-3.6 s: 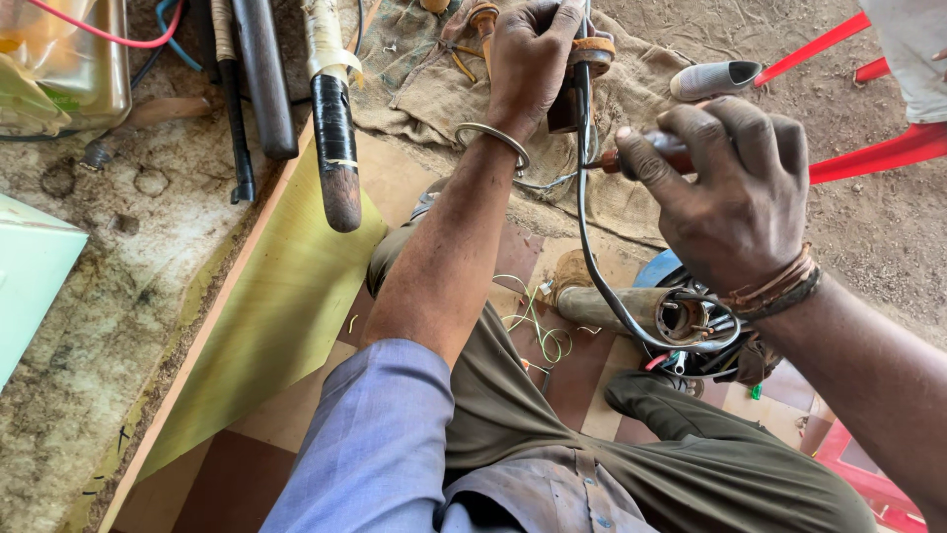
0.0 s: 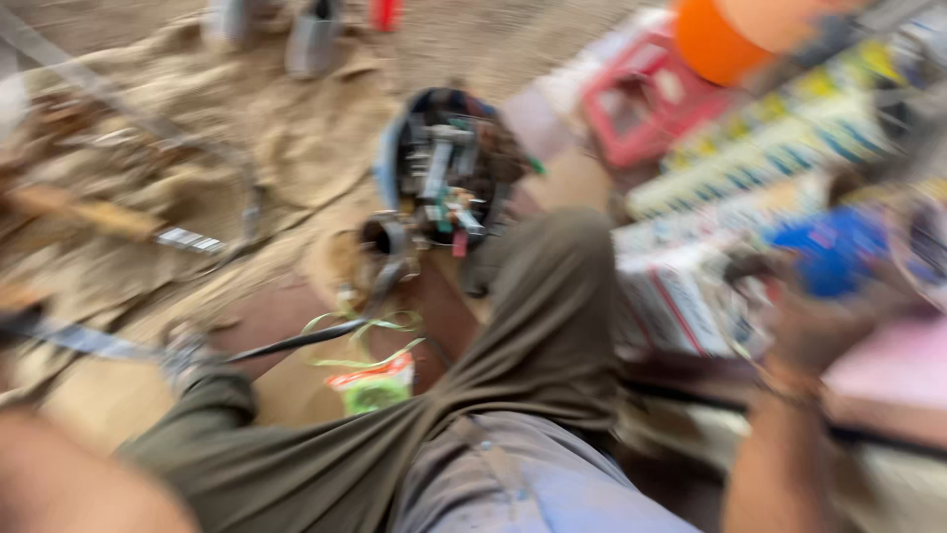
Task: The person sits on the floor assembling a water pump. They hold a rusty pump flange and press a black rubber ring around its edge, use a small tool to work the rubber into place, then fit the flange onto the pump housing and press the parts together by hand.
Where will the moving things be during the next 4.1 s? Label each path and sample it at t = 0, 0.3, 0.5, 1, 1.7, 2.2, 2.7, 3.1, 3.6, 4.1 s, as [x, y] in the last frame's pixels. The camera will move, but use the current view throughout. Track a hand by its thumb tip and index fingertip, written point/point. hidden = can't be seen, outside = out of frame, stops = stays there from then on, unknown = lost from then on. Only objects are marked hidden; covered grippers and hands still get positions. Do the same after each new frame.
rusty round pump flange: hidden outside outside outside outside outside [30, 254] [99, 284] [91, 271] [159, 289]
flat black cable: hidden [188, 323] [184, 323] [162, 327] [71, 278] [153, 319] [161, 308] [171, 278] [211, 293] [136, 264]

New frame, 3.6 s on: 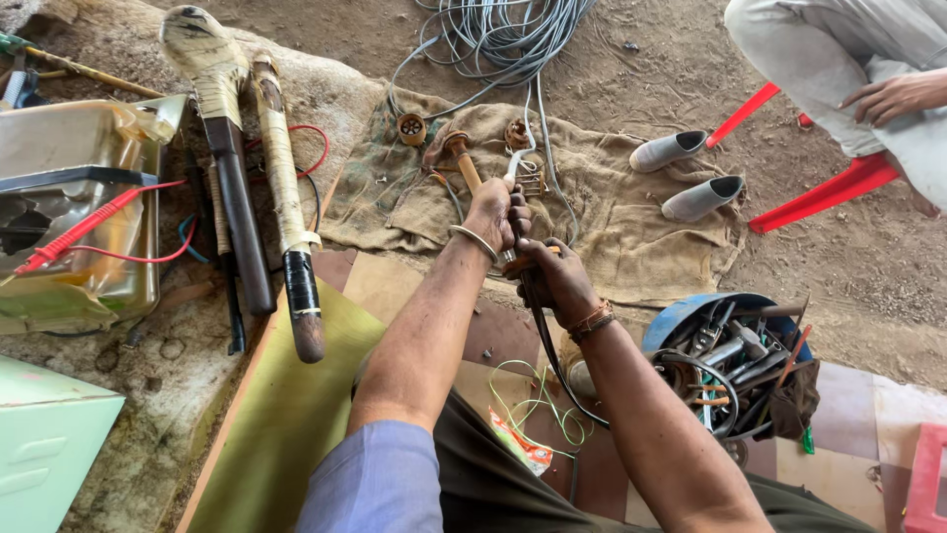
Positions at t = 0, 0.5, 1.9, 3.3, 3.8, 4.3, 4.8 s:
rusty round pump flange: [531, 264] [565, 309] [619, 262] [656, 206] [696, 169] [615, 182] [612, 178]
flat black cable: [539, 318] [524, 268] [664, 288] [726, 217] [760, 260] [698, 205] [716, 228]
left hand: [510, 181]/[510, 188] [501, 173]/[505, 182] [582, 130]/[607, 148] [665, 254]/[666, 170] [639, 188]/[674, 178] [573, 138]/[615, 136] [531, 146]/[586, 127]
right hand: [526, 243]/[527, 251] [545, 295]/[565, 299] [687, 319]/[688, 313] [714, 149]/[633, 213] [670, 196]/[702, 144] [677, 222]/[677, 153] [714, 338]/[718, 312]

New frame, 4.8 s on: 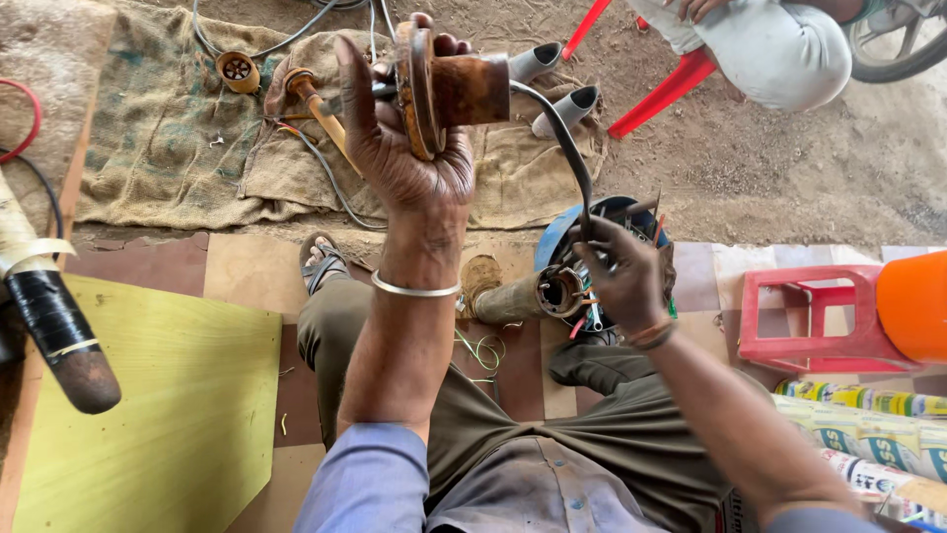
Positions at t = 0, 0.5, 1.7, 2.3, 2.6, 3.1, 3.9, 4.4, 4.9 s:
rusty round pump flange: [444, 90] [463, 92] [466, 43] [443, 58] [467, 75] [551, 23] [540, 54] [533, 40] [537, 73]
flat black cable: [562, 133] [560, 151] [373, 21] [485, 42] [415, 26] [553, 179] [443, 54] [596, 164] [451, 26]
left hand: [335, 58]/[402, 29] [428, 40]/[412, 46] [415, 43]/[418, 62] [490, 83]/[457, 33] [519, 77]/[453, 97] [453, 39]/[466, 61] [514, 24]/outside [459, 23]/[466, 62] [503, 127]/outside
right hand: [581, 245]/[581, 218] [608, 202]/[597, 230] [448, 90]/[456, 13] [497, 95]/[496, 92] [458, 135]/[513, 58] [519, 74]/[502, 50] [528, 119]/[508, 93] [534, 92]/[503, 72] [570, 102]/[522, 94]

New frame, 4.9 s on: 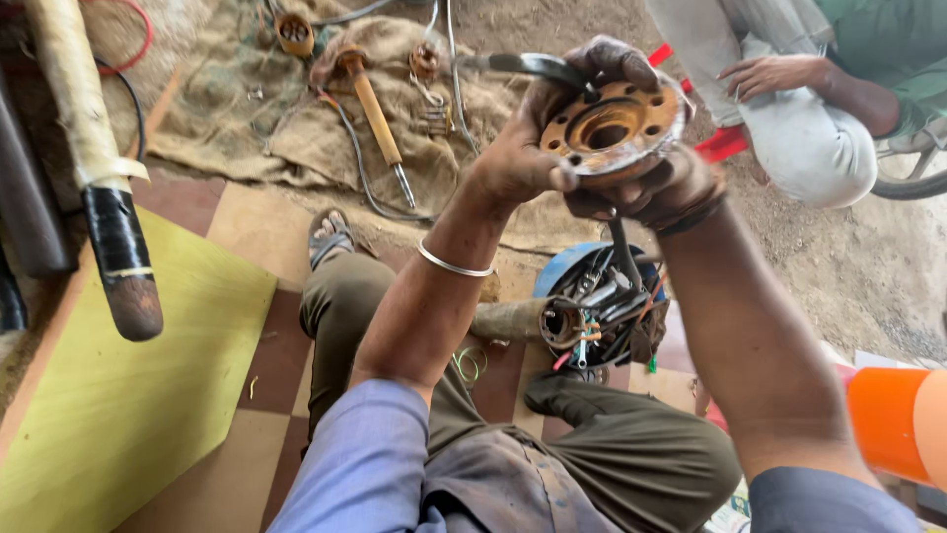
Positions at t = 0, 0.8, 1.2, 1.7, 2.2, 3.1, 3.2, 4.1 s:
rusty round pump flange: [611, 130] [600, 104] [606, 79] [651, 102] [644, 116] [709, 89] [718, 80] [719, 40]
flat black cable: [545, 68] [500, 72] [596, 183] [613, 236] [630, 195] [577, 53] [597, 28] hidden
left hand: [577, 175]/[632, 59] [648, 130]/[605, 114] [609, 93]/[581, 67] [592, 63]/[631, 53] [605, 78]/[661, 51] [654, 61]/[654, 41] [665, 47]/[667, 28] unknown
right hand: [631, 163]/[586, 141] [576, 251]/[578, 244] [635, 214]/[623, 253] [597, 175]/[723, 29] [697, 85]/[642, 100] [645, 132]/[797, 29] [649, 136]/[732, 21] [749, 44]/[710, 30]

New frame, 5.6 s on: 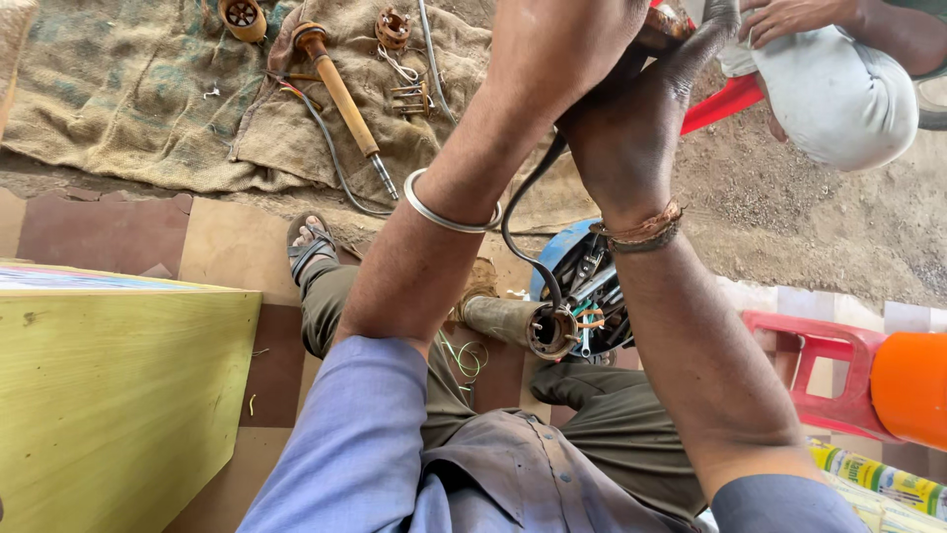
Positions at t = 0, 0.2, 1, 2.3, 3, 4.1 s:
rusty round pump flange: [654, 33] [633, 44] [618, 63] hidden [571, 67] [506, 126]
flat black cable: hidden hidden [665, 140] [618, 188] [605, 146] outside
right hand: [569, 58]/outside [591, 77]/[628, 1] [681, 61]/[618, 79] [618, 234]/[597, 221] [619, 205]/[637, 174] [489, 124]/[490, 108]

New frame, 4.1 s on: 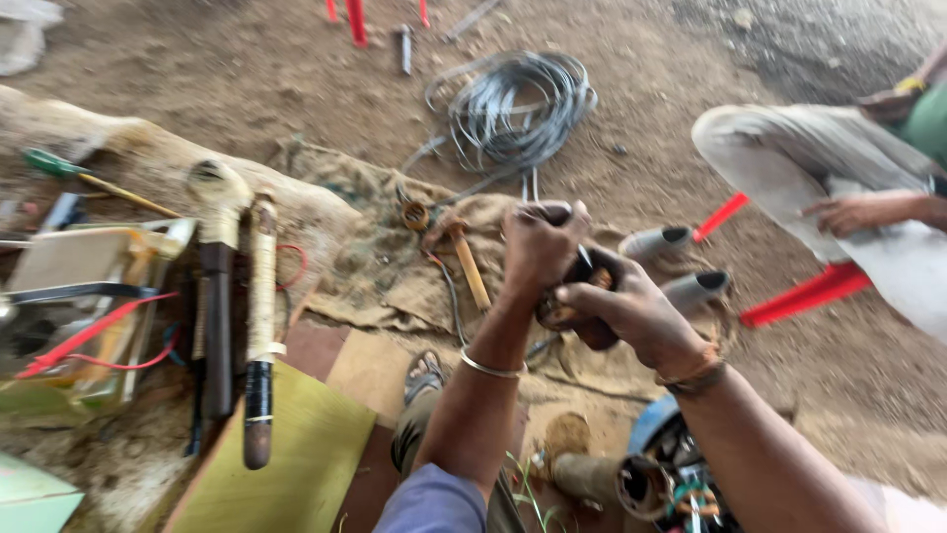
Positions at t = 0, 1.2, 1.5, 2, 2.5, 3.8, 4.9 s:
rusty round pump flange: [580, 293] [726, 470] [737, 461] [759, 452] [738, 440] [725, 528] [720, 527]
flat black cable: [550, 216] [684, 331] [682, 331] [666, 367] [668, 303] [671, 363] [673, 375]
left hand: [586, 208]/[578, 241] [609, 233]/[596, 250] [712, 392]/[748, 407] [751, 402]/[778, 399] [776, 322]/[745, 381] [820, 407]/[766, 463] [800, 415]/[770, 464]
right hand: [567, 291]/[570, 282] [767, 461]/[698, 417] [789, 432]/[722, 404] [700, 477]/[779, 416] [701, 465]/[728, 406] [672, 518]/[715, 460] [675, 518]/[717, 476]

